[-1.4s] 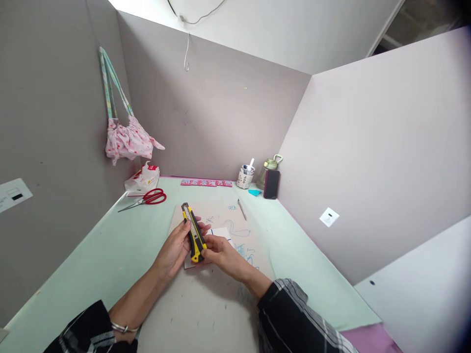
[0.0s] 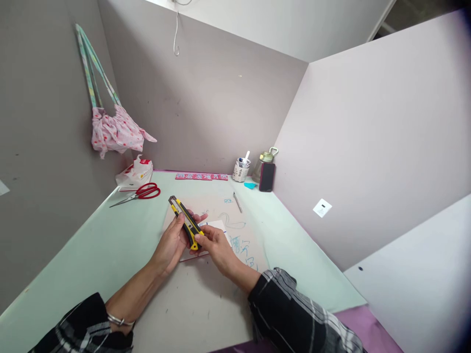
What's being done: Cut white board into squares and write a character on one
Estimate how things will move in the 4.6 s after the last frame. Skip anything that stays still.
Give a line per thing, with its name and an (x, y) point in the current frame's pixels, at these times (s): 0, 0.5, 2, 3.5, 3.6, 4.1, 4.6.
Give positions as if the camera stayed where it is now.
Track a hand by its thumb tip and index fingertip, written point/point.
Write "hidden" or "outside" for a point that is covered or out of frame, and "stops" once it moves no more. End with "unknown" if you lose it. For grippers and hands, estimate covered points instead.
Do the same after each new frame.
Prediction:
yellow and black utility knife: (186, 223) (184, 222) (201, 243) (199, 259) (199, 260) (203, 261) (224, 211)
left hand: (184, 212)/(192, 213) (182, 211)/(190, 213) (219, 222)/(216, 226) (212, 230)/(214, 240) (212, 233)/(214, 237) (212, 244)/(220, 229) (194, 211)/(192, 206)
right hand: (193, 234)/(193, 238) (191, 236)/(189, 237) (219, 212)/(214, 222) (211, 221)/(212, 233) (211, 221)/(212, 232) (214, 218)/(213, 230) (243, 198)/(239, 206)

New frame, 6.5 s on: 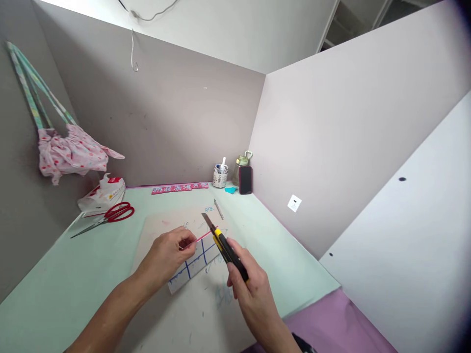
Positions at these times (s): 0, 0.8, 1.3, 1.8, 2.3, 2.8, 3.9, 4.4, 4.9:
yellow and black utility knife: (229, 255) (214, 259) (211, 257) stops
white board with blue grid lines: (194, 261) (194, 249) (194, 249) (193, 250) (192, 253) stops
left hand: (196, 242)/(195, 250) (194, 240)/(194, 244) (193, 241)/(193, 246) (194, 241)/(193, 247) (202, 215)/(201, 210) (205, 224)/(206, 225) stops
right hand: (232, 262)/(227, 238) (224, 279)/(214, 248) (225, 283)/(211, 249) (232, 286)/(213, 250) (239, 290)/(213, 251) (233, 286)/(210, 250) (229, 283)/(211, 250) stops

